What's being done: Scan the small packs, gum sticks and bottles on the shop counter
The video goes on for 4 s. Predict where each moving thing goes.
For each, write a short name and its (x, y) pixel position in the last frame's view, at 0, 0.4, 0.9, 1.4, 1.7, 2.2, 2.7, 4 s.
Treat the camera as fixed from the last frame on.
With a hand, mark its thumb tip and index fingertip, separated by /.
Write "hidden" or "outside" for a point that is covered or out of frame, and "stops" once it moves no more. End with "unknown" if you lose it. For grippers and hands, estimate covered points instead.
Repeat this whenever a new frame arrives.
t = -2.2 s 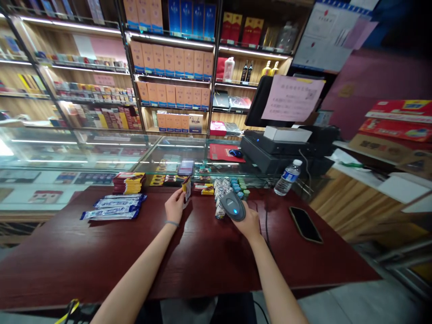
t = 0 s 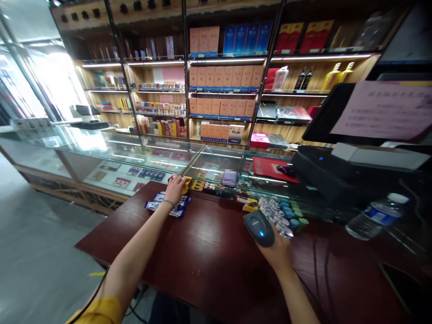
gray handheld barcode scanner: (259, 229) (259, 229) (263, 232) (250, 235) (250, 238) (263, 233) (282, 231) (291, 233)
small red and yellow pack: (182, 180) (183, 181) (208, 191) (212, 197) (212, 197) (213, 196) (238, 193) (252, 199)
left hand: (181, 187)/(188, 179) (182, 186)/(186, 180) (207, 195)/(203, 193) (210, 203)/(207, 201) (209, 202)/(207, 200) (212, 201)/(209, 198) (236, 202)/(233, 198) (248, 207)/(248, 203)
right hand: (259, 234)/(263, 223) (260, 235)/(263, 223) (261, 237)/(267, 225) (254, 244)/(255, 227) (253, 248)/(253, 237) (262, 241)/(266, 227) (276, 237)/(285, 228) (282, 236)/(295, 229)

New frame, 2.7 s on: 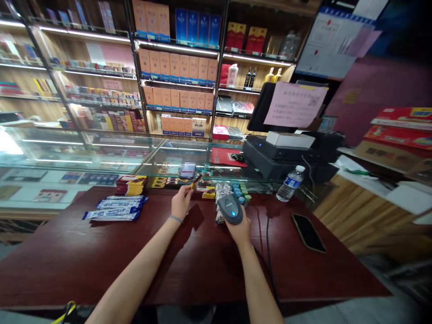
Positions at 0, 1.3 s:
small red and yellow pack: (194, 183) (207, 186)
left hand: (192, 192)/(189, 189) (204, 195)/(203, 190)

